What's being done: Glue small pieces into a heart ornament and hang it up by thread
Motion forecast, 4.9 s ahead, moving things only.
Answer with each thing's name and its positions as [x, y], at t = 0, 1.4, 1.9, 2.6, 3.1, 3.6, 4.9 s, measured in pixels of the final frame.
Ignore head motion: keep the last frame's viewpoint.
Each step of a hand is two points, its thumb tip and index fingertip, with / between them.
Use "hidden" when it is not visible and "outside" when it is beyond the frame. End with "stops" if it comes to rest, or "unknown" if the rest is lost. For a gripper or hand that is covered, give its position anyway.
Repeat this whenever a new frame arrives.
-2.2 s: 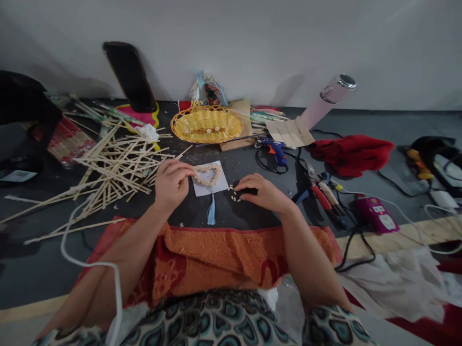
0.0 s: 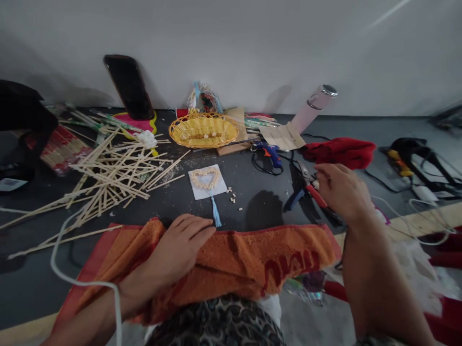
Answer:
blue hot glue gun: [271, 153] [290, 163] [286, 170] [256, 184] [248, 189] [245, 192] [245, 192]
left hand: [195, 238]/[215, 232] [232, 201]/[231, 199] [236, 202]/[234, 201] [203, 196]/[202, 192] [204, 197]/[203, 193] stops
right hand: [316, 177]/[308, 169] [289, 179]/[287, 172] [284, 185]/[282, 174] [256, 196]/[248, 197] [250, 202]/[242, 179] [247, 205]/[239, 182] [246, 207]/[239, 183]

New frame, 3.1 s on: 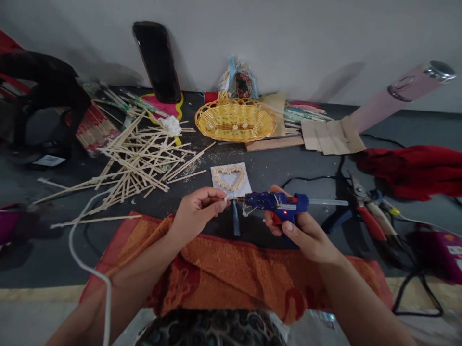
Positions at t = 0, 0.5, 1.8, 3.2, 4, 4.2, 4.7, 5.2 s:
blue hot glue gun: [284, 207] [279, 208] [278, 208] [309, 150] [313, 155] stops
left hand: [226, 203]/[225, 197] [228, 206]/[226, 200] [228, 204]/[226, 200] [227, 204]/[229, 203] [230, 201]/[233, 199] stops
right hand: [284, 223]/[275, 189] [278, 225]/[270, 191] [277, 226]/[269, 193] [316, 137]/[312, 152] [243, 233]/[235, 232] stops

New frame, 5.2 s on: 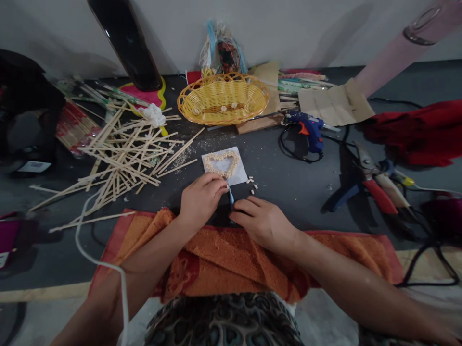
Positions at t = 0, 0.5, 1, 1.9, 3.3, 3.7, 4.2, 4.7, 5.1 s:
right hand: [241, 218]/[232, 219] [241, 218]/[232, 218] [242, 218]/[232, 218] [242, 217]/[231, 217] [237, 220]/[230, 216] [240, 200]/[231, 191] stops

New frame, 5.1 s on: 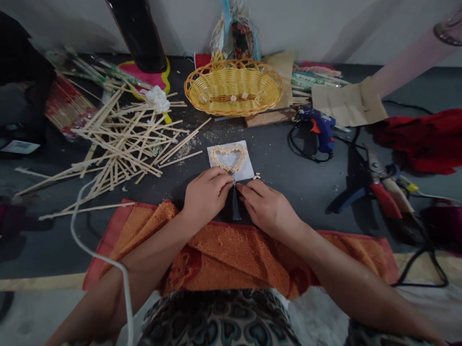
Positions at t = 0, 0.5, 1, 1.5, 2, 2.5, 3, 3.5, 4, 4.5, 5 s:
blue hot glue gun: [322, 126] [322, 126] [322, 126] [322, 126] [322, 126] [322, 126] [322, 126] [322, 126] [322, 122] [393, 111] [308, 178]
small wooden piece: hidden hidden hidden hidden hidden hidden [260, 180] [244, 194] [233, 191] [231, 183] [230, 177]
left hand: [231, 183]/[234, 182] [231, 183]/[234, 182] [231, 184]/[235, 184] [225, 187]/[233, 185] [225, 188]/[235, 186] [242, 207]/[229, 202] [237, 203]/[228, 205] [246, 199]/[248, 196] [234, 195]/[233, 196] [230, 187]/[230, 181] [230, 184]/[227, 177]
right hand: [245, 198]/[237, 188] [246, 197]/[238, 186] [249, 196]/[237, 184] [244, 209]/[235, 197] [241, 210]/[231, 203] [271, 190]/[263, 184] [272, 185]/[262, 180] [254, 202]/[243, 197] [323, 133]/[337, 127] [357, 140]/[361, 134] [315, 203]/[299, 190]

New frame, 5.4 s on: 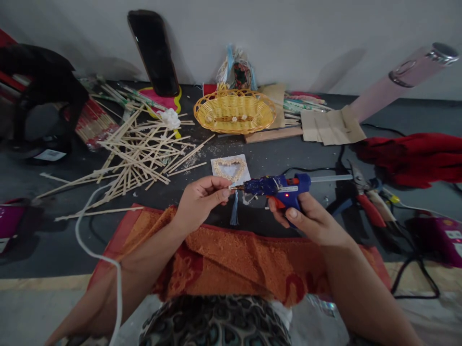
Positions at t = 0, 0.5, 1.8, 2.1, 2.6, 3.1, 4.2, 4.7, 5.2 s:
blue hot glue gun: [284, 189] [283, 190] [313, 139] [312, 145] stops
small wooden piece: [230, 187] [230, 188] [228, 186] [230, 188] [240, 195] [245, 202] [249, 197] [243, 190] [240, 188]
left hand: [230, 191]/[229, 186] [230, 191]/[229, 186] [225, 189]/[226, 185] [227, 191]/[232, 188] [236, 197]/[240, 195] [243, 202]/[246, 200] [235, 199]/[239, 194] [224, 204]/[233, 196] [229, 212]/[237, 204]
right hand: [287, 211]/[274, 199] [286, 210]/[274, 202] [317, 137]/[317, 147] [264, 195]/[258, 193] [248, 198]/[242, 196] [248, 203]/[244, 205] [252, 197]/[250, 200] [242, 191]/[242, 195] [241, 190]/[242, 193]

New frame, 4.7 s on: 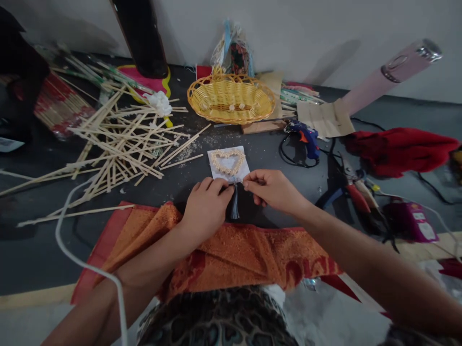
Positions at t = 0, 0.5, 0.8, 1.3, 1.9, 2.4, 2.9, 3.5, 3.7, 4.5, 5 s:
left hand: [224, 198]/[233, 189] [231, 206]/[238, 198] [231, 207]/[238, 197] [231, 207]/[239, 197] [232, 206]/[238, 197] [232, 206]/[238, 197] [228, 184]/[230, 183] stops
right hand: [243, 185]/[243, 188] [242, 183]/[242, 186] [240, 184]/[240, 189] [237, 184]/[238, 189] [238, 183]/[239, 189] [244, 184]/[236, 179] stops

